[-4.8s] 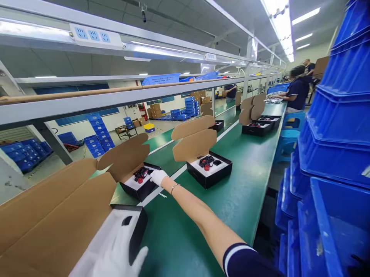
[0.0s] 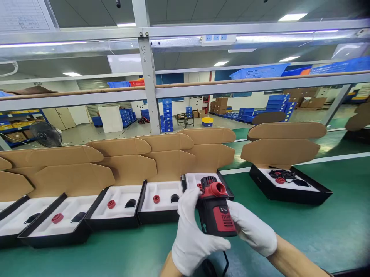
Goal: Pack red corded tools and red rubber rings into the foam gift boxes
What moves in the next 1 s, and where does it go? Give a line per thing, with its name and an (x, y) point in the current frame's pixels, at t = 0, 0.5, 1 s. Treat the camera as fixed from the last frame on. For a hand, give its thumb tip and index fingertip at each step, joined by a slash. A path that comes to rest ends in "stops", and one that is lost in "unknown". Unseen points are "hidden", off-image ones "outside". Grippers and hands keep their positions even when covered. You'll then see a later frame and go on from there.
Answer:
red and black corded tool: (216, 208) (219, 180) (212, 173)
right hand: (218, 206)/(207, 208) (225, 174)/(215, 175) (216, 168)/(216, 170)

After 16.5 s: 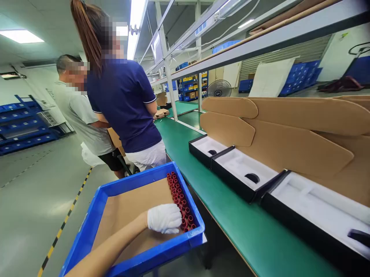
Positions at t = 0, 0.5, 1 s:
left hand: (180, 233)/(175, 224) (191, 229)/(184, 219) (187, 186)/(187, 201)

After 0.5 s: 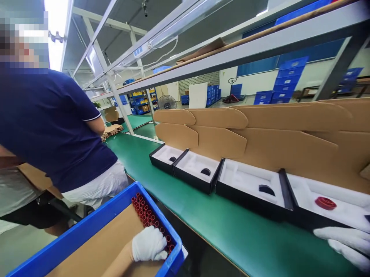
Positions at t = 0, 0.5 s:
left hand: (169, 255)/(160, 246) (152, 208)/(156, 226)

